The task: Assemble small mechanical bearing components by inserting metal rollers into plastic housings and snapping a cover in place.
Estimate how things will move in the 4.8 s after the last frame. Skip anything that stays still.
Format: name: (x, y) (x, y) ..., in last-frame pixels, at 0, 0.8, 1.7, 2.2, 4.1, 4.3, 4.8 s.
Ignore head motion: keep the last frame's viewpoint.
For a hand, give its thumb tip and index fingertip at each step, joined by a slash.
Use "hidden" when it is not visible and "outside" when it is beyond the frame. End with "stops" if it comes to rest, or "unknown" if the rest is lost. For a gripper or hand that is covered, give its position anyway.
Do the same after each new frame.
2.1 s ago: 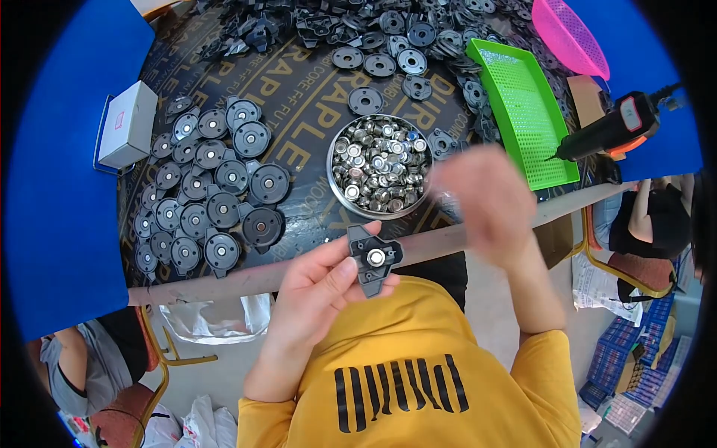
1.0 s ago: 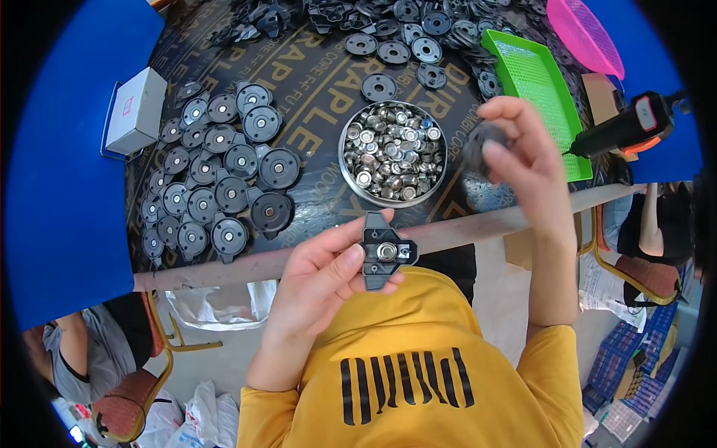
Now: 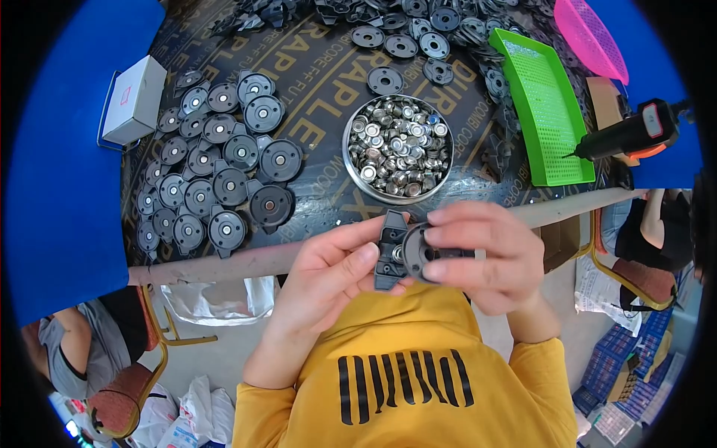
black plastic housing: (392, 251) (392, 255) (306, 98) hidden hidden hidden hidden
small metal roller: (399, 253) (407, 264) (322, 160) (288, 120) stops
round black plastic cover: (427, 252) (405, 264) (314, 106) (288, 120) stops
black plastic housing: hidden hidden hidden hidden (389, 229) (392, 232) (393, 252)
small metal roller: hidden hidden hidden hidden hidden (415, 171) (412, 216)
left hand: (369, 243)/(397, 216) (371, 259)/(390, 227) (369, 228)/(372, 218) (369, 226)/(372, 215) (369, 237)/(387, 198) (373, 241)/(387, 200) (385, 264)/(390, 216)
right hand: (446, 276)/(431, 264) (422, 280)/(409, 274) (321, 104)/(316, 84) (368, 45)/(367, 35) (408, 144)/(409, 139) (429, 175)/(433, 170) (422, 263)/(422, 251)

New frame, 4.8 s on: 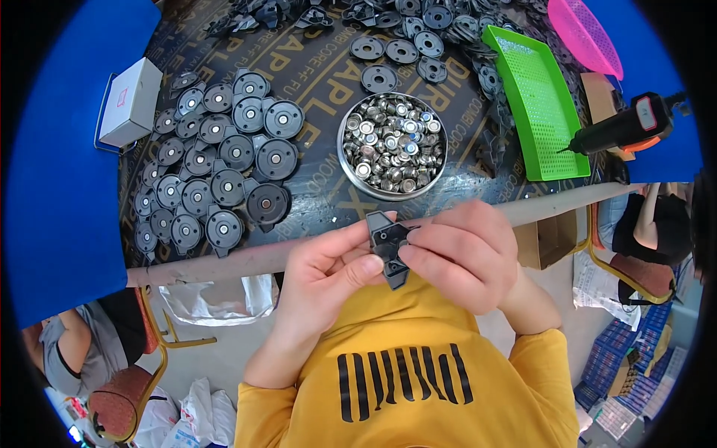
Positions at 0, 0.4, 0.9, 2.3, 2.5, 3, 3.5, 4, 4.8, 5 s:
black plastic housing: (389, 248) (392, 252) (381, 245) (383, 228) (384, 231) (386, 242) (380, 232) (337, 69) hidden hidden
small metal roller: (407, 212) (404, 254) (391, 247) (387, 229) (389, 231) (404, 246) (395, 242) (342, 83) (289, 87) (289, 87)
round black plastic cover: (379, 80) (379, 80) (379, 80) (424, 229) (419, 232) (404, 246) (395, 242) (343, 84) (289, 87) (289, 87)
black plastic housing: (314, 18) (314, 18) (314, 18) (314, 18) (314, 18) (314, 18) (314, 18) (314, 18) (313, 12) (310, 130)
left hand: (381, 259)/(385, 212) (382, 272)/(389, 217) (372, 257)/(379, 213) (364, 232)/(375, 196) (364, 236)/(375, 200) (375, 249)/(389, 212) (375, 248)/(387, 211) (360, 222)/(365, 209) (356, 219)/(363, 207) (311, 200)/(325, 164)
right hand: (418, 258)/(417, 245) (423, 271)/(421, 257) (422, 260)/(409, 244) (426, 218)/(423, 201) (419, 216)/(423, 205) (402, 225)/(410, 222) (395, 226)/(403, 213) (345, 77)/(344, 56) (316, 16)/(316, 8) (351, 153)/(331, 127)

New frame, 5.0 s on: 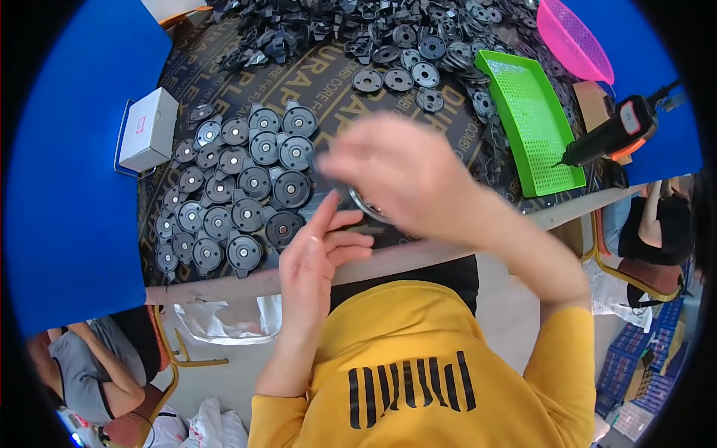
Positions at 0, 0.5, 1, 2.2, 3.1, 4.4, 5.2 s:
black plastic housing: (322, 166) (376, 244) (383, 246) (395, 259) (390, 253) (383, 247) (347, 104)
small metal roller: hidden hidden hidden (404, 256) (390, 253) (399, 253) (358, 113)
round black plastic cover: (429, 99) (429, 99) (429, 99) (429, 99) (428, 95) (398, 253) (358, 113)
left hand: (324, 227)/(336, 194) (361, 238)/(373, 206) (366, 235)/(377, 227) (387, 276)/(397, 235) (368, 257)/(386, 229) (374, 265)/(384, 231) (367, 245)/(376, 229)
right hand: (358, 184)/(340, 162) (405, 170)/(405, 164) (404, 169)/(404, 165) (418, 273)/(418, 258) (429, 107)/(447, 95) (418, 282)/(399, 264) (362, 110)/(355, 86)

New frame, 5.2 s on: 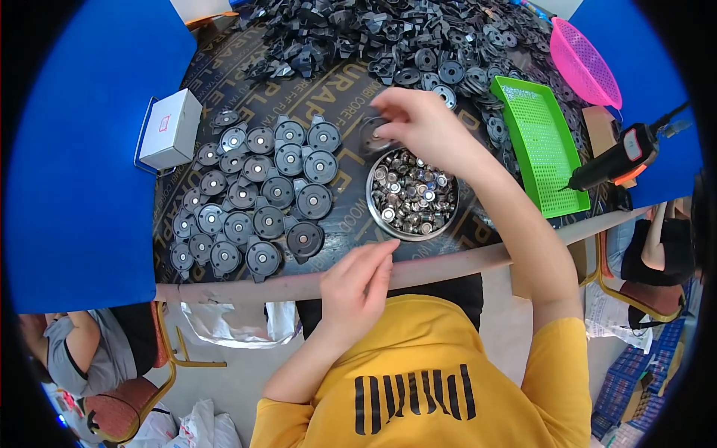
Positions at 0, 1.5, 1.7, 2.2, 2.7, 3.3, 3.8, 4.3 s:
small metal roller: (379, 133) (340, 156) stops
round black plastic cover: (379, 133) (340, 156) stops
black plastic housing: hidden (381, 266) (375, 258) (379, 255) (392, 261) (398, 276) stops
small metal roller: hidden hidden hidden hidden (414, 249) (409, 271) (405, 274) (399, 273)
left hand: (382, 257)/(391, 243) (399, 282)/(394, 238) (373, 263)/(378, 230) (361, 252)/(375, 224) (374, 261)/(393, 234) (382, 279)/(402, 245) (382, 276)/(400, 243) (376, 273)/(398, 245)
right hand: (382, 131)/(377, 108) (430, 220)/(427, 213) (413, 178)/(411, 173) (397, 173)/(400, 170) (423, 254)/(416, 241) (418, 289)/(425, 274) (423, 285)/(424, 277) (410, 289)/(408, 276)

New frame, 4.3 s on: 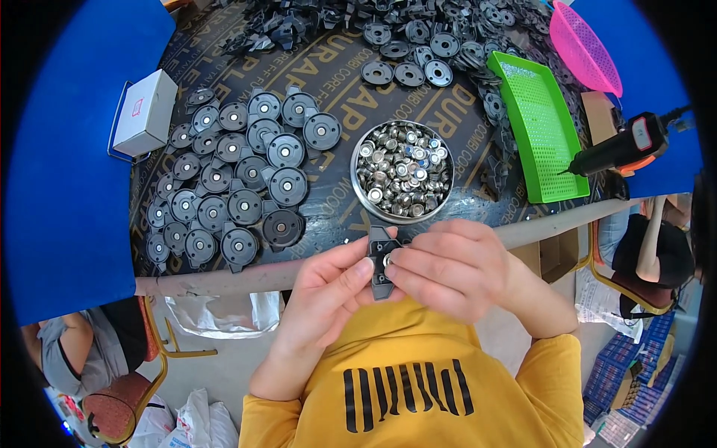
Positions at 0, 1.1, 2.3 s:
black plastic housing: (382, 262) (386, 246) (396, 251)
small metal roller: (389, 261) (388, 247) (412, 258)
round black plastic cover: (378, 74) (465, 241) (412, 258)
left hand: (363, 262)/(387, 229) (363, 248)/(385, 219) (383, 260)/(397, 227)
right hand: (401, 278)/(399, 265) (458, 254)/(470, 263) (421, 239)/(434, 242)

